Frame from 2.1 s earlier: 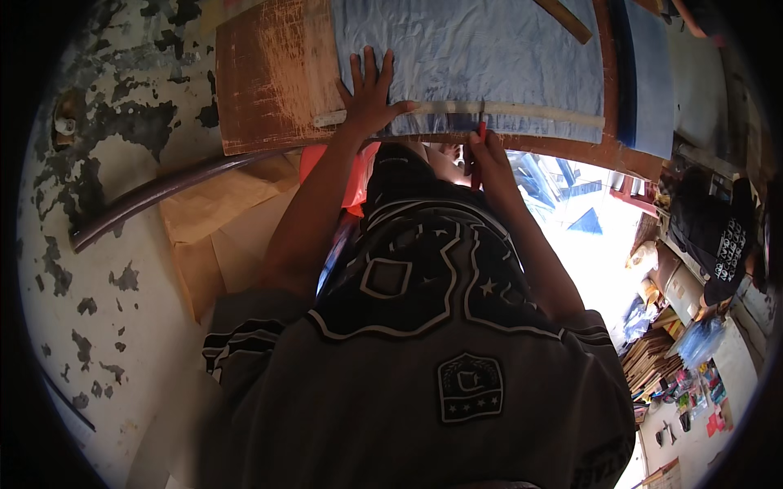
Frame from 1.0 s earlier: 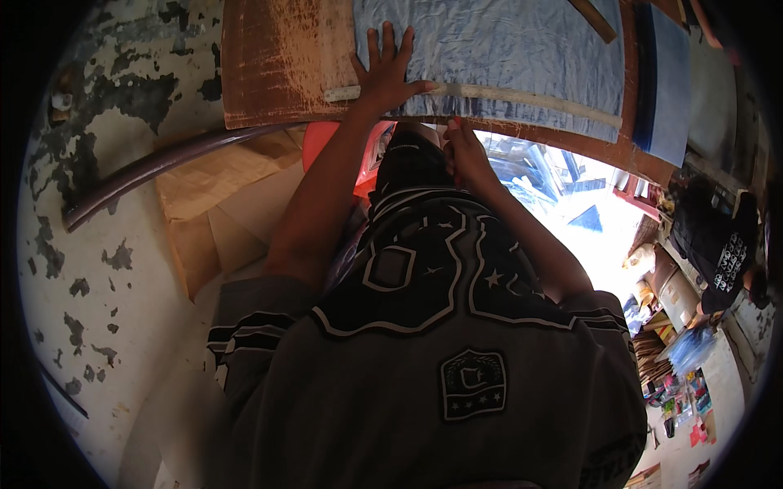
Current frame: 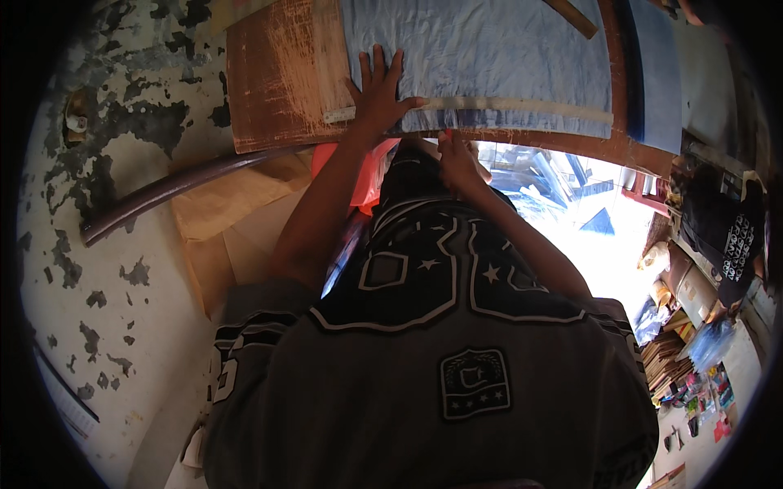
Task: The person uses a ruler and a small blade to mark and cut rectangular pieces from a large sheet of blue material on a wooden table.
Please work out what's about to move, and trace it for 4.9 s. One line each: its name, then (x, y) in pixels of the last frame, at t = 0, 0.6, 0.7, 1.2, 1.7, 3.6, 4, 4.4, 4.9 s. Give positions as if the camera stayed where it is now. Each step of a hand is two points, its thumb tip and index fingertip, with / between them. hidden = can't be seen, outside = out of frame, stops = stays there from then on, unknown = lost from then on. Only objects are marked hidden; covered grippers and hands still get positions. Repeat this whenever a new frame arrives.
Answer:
thin metal ruler: (467, 104) (435, 86) (409, 79) (315, 131) (308, 134) (312, 132) (336, 76) (385, 35) (372, 43)
left hand: (423, 98)/(399, 52) (379, 91)/(373, 90) (343, 90)/(337, 94) (244, 154)/(234, 163) (255, 146)/(243, 151) (297, 130)/(288, 134) (321, 76)/(309, 83) (399, 38)/(382, 24) (445, 54)/(439, 27)

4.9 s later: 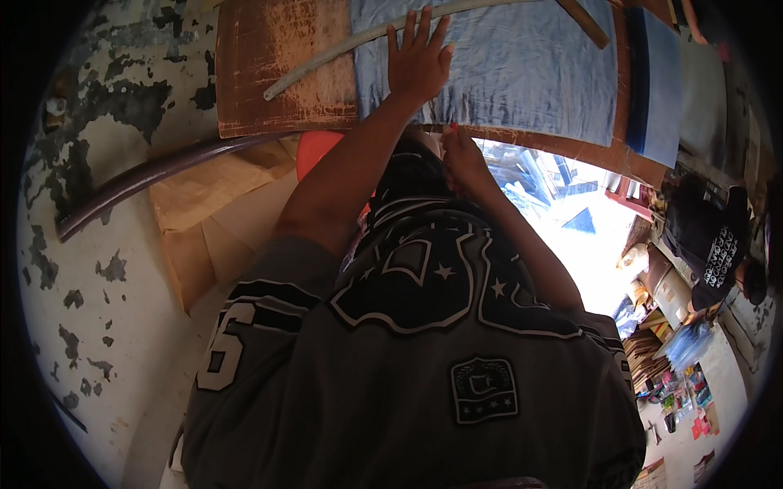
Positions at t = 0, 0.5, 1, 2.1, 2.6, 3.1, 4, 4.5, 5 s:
red utility knife: (453, 127) (454, 131) (454, 133) (454, 131) (452, 133) (453, 135) (473, 130) (525, 122) (540, 95)
left hand: (453, 47)/(451, 19) (449, 45)/(450, 19) (447, 46)/(449, 19) (448, 46)/(450, 19) (448, 45)/(451, 18) (447, 46)/(449, 19) (446, 45)/(448, 19) (437, 45)/(436, 23) (434, 50)/(434, 26)
right hand: (446, 128)/(444, 145) (446, 133)/(445, 146) (447, 136)/(448, 143) (449, 129)/(446, 150) (446, 131)/(443, 142) (445, 138)/(449, 137) (479, 130)/(462, 146) (516, 126)/(508, 131) (532, 95)/(525, 105)

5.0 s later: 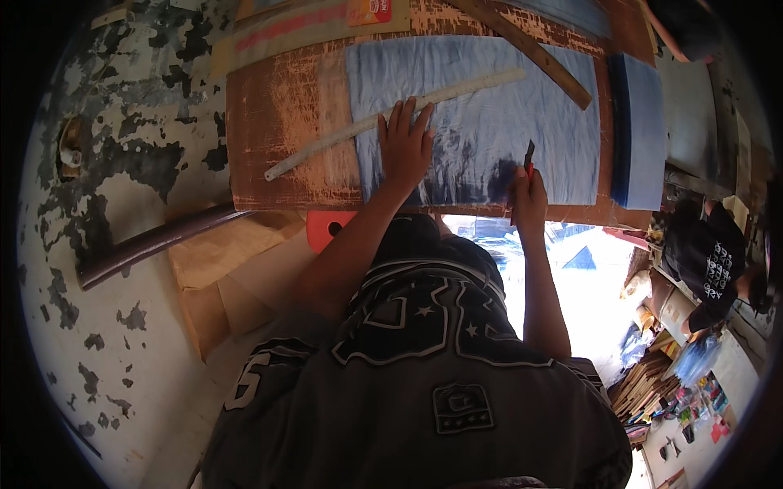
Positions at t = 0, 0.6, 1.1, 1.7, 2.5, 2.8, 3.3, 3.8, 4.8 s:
thin metal ruler: (383, 116) (400, 129) (437, 90) (453, 68) (452, 38) stops
wooden straightedge: (516, 37) (516, 37) (515, 53) (517, 41) (521, 32) (521, 32) (521, 34) (520, 32) (511, 16)
red utility knife: (529, 166) (575, 95) (616, 98) (609, 82) (613, 67) (615, 67) (617, 71) (618, 71) (447, 71)
left hand: (430, 129)/(429, 106) (326, 169)/(316, 148) (344, 116)/(341, 100) (389, 87)/(384, 74) (409, 53)/(404, 37) (408, 52)/(404, 37) (420, 49)/(413, 44) stops
right hand: (520, 168)/(515, 176) (554, 94)/(559, 94) (600, 89)/(606, 95) (598, 78)/(603, 81) (599, 65)/(608, 71) (598, 66)/(608, 70) (600, 67)/(611, 73) (601, 66)/(613, 74) (438, 71)/(449, 86)

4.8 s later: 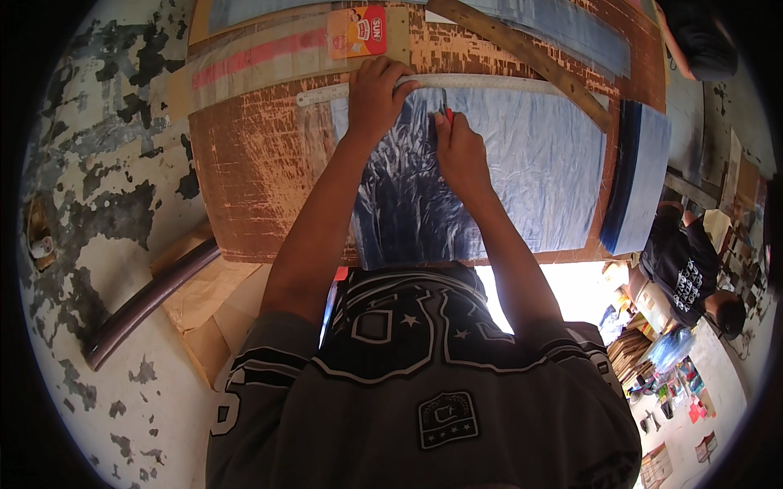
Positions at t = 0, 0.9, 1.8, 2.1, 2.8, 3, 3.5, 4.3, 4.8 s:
red utility knife: (448, 114) (450, 113) (448, 115) (448, 117) (447, 114) (445, 112) (445, 114) (589, 95) (586, 90)
right hand: (439, 117)/(449, 130) (440, 116)/(450, 129) (440, 118)/(449, 132) (439, 121)/(449, 133) (438, 117)/(449, 127) (435, 115)/(448, 126) (437, 117)/(447, 131) (575, 93)/(590, 86) (575, 93)/(589, 81)

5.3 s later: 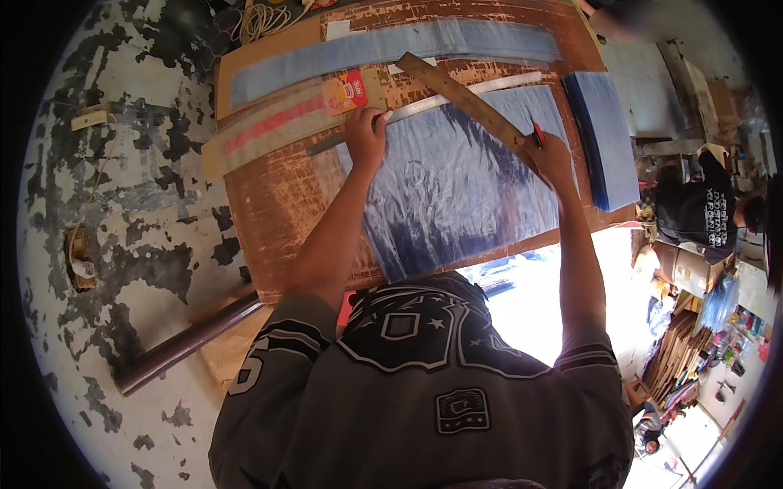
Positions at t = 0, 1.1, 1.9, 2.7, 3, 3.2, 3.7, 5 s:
thin metal ruler: (426, 104) (281, 198) (292, 207) stops
wooden straightedge: (475, 108) (415, 177) (418, 180) (413, 183) (417, 188) (421, 193) (428, 199) (422, 187)
red utility knife: (538, 137) (450, 211) (459, 237) (462, 252) (464, 254) stops
left hand: (387, 115)/(380, 115) (294, 219)/(278, 214) (398, 127)/(390, 105) stops
right hand: (519, 141)/(528, 144) (437, 219)/(444, 213) (448, 244)/(454, 240) (439, 260)/(444, 261) (442, 259)/(445, 262) (445, 259)/(447, 262) stops

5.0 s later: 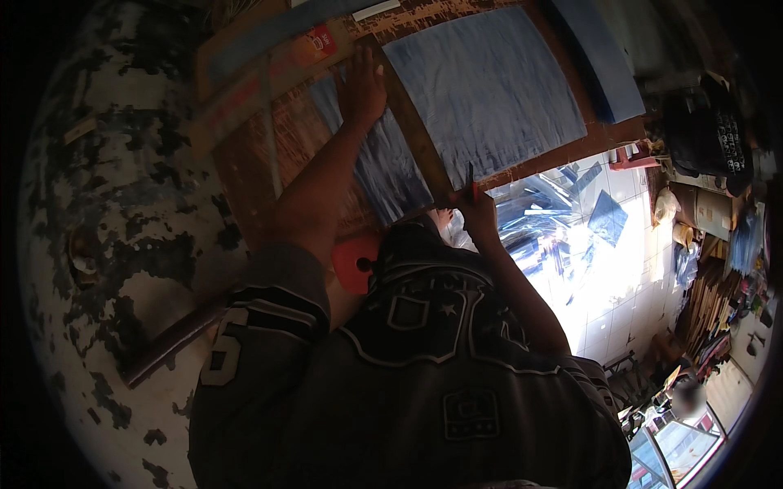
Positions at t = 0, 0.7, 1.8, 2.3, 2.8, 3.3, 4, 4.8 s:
left hand: (381, 68)/(368, 47) (381, 67)/(367, 47) (395, 121)/(367, 66) unknown

